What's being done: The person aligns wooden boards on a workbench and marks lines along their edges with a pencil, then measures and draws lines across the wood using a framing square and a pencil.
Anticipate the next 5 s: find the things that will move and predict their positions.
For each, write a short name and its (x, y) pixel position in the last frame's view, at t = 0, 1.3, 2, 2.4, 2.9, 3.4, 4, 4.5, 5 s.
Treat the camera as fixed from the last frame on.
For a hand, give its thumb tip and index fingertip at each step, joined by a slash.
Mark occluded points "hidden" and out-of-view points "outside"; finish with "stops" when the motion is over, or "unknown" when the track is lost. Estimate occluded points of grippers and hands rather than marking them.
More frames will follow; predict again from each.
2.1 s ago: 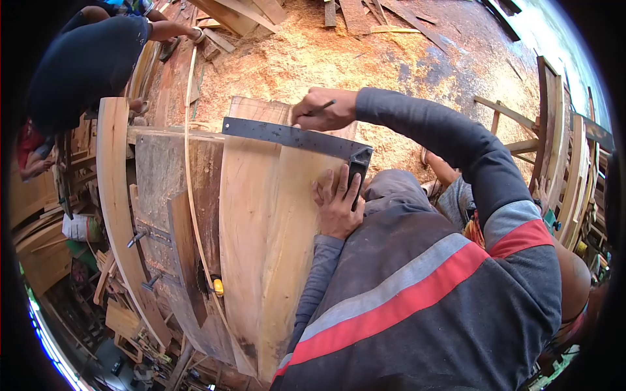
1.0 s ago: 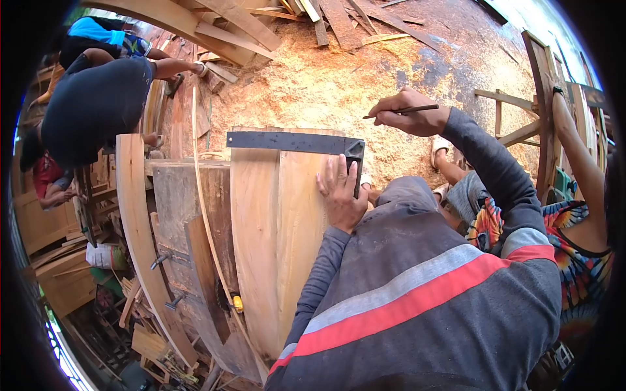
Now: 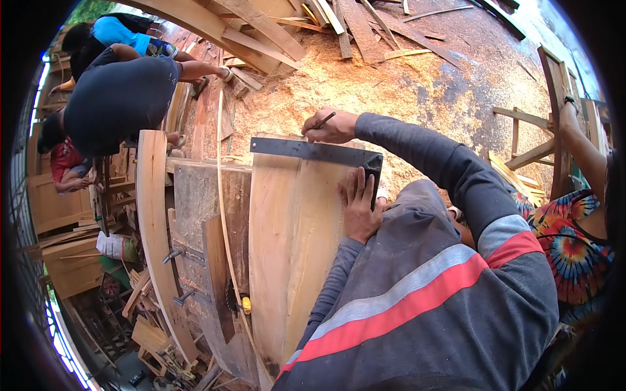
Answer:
metal try square with black handle: (335, 153) (335, 154) (339, 158) (326, 239) (314, 375) outside outside outside outside
dark pencil: (320, 123) (318, 124) (385, 125) (410, 167) (349, 307) (316, 325) (289, 338) (267, 376) (241, 367)
long thin wooden strip: (224, 227) (224, 227) (224, 227) (224, 227) (224, 227) (224, 227) (224, 227) (260, 353) (251, 357)
left hand: (380, 199)/(370, 175) (376, 201)/(371, 175) (373, 209)/(371, 179) (349, 278)/(330, 258) (329, 386)/(333, 384) outside outside outside outside
right hand: (311, 137)/(309, 137) (310, 136)/(310, 139) (370, 137)/(365, 139) (409, 156)/(404, 155) (341, 311)/(335, 307) (295, 317)/(283, 318) (285, 337)/(276, 337) (269, 376)/(265, 376) (246, 367)/(241, 367)

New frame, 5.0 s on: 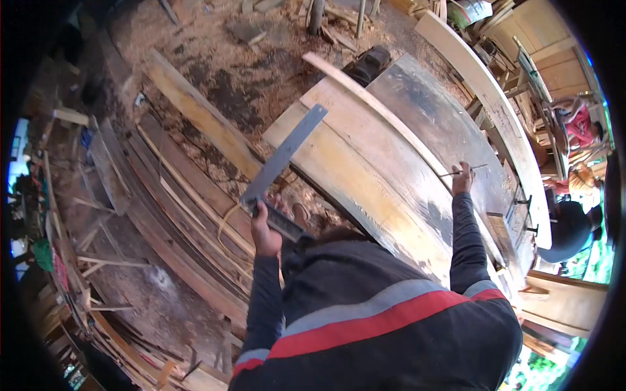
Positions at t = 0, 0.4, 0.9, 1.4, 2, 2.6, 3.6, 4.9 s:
metal try square with black handle: (271, 171) (290, 138) (294, 132) stops
dark pencil: (463, 171) (351, 145) (324, 130) stops
long thin wooden strip: (430, 159) (410, 136) stops
left hand: (259, 203)/(268, 194) (278, 164)/(286, 167) (282, 155)/(283, 157) stops
right hand: (450, 167)/(456, 162) (339, 145)/(343, 135) (313, 127)/(319, 117) stops

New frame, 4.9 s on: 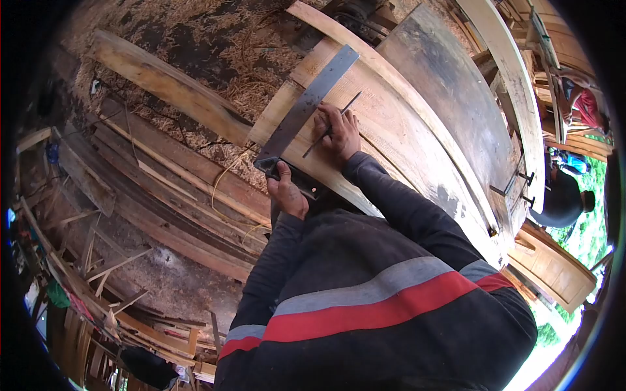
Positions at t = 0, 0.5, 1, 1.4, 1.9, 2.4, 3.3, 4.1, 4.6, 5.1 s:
metal try square with black handle: (293, 124) (293, 120) (289, 120) (278, 109) (281, 113) (273, 109) stops
left hand: (279, 161)/(280, 159) (279, 161)/(278, 157) (280, 158)/(278, 155) (273, 154)/(274, 149) (266, 152)/(265, 148) (260, 147)/(261, 144) stops
right hand: (318, 122)/(321, 107) (319, 121)/(321, 107) (319, 134)/(319, 107) (319, 131)/(319, 106) (321, 124)/(322, 108) stops

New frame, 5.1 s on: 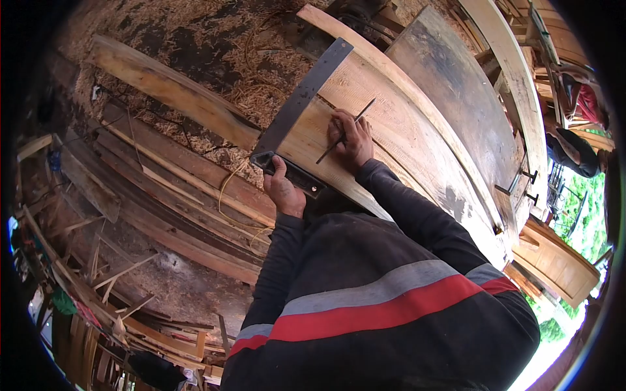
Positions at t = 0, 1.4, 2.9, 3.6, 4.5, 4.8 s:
dark pencil: (345, 131) (354, 134) (343, 133) (317, 147) (350, 105) (316, 141)
right hand: (333, 128)/(336, 114) (340, 125)/(343, 108) (318, 142)/(314, 144) (299, 154)/(295, 146) (333, 101)/(330, 95) (308, 137)/(302, 126)

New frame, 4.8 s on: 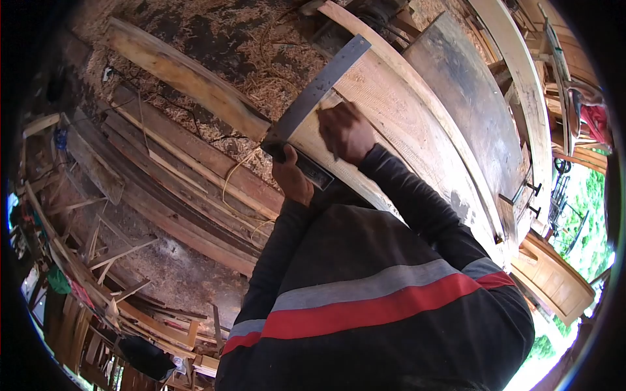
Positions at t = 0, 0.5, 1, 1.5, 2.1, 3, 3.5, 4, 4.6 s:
metal try square with black handle: (300, 108) (301, 105) (301, 101) (404, 90) (450, 133) (466, 117) stops
dark pencil: (330, 132) (325, 125) (396, 120) (444, 211) (445, 212) (446, 223) (446, 221) hidden hidden
left hand: (288, 145)/(288, 141) (290, 144)/(292, 139) (304, 144)/(303, 136) (399, 129)/(391, 116) (449, 129)/(441, 128) (346, 48)/(334, 49) (366, 141)/(358, 127) (409, 178)/(410, 162) (450, 210)/(452, 198)
right hand: (322, 127)/(318, 116) (310, 134)/(305, 129) (390, 120)/(384, 105) (443, 209)/(449, 203) (441, 213)/(450, 209) (447, 215)/(450, 211) (443, 216)/(450, 213) (412, 240)/(424, 236) (372, 326)/(368, 324)

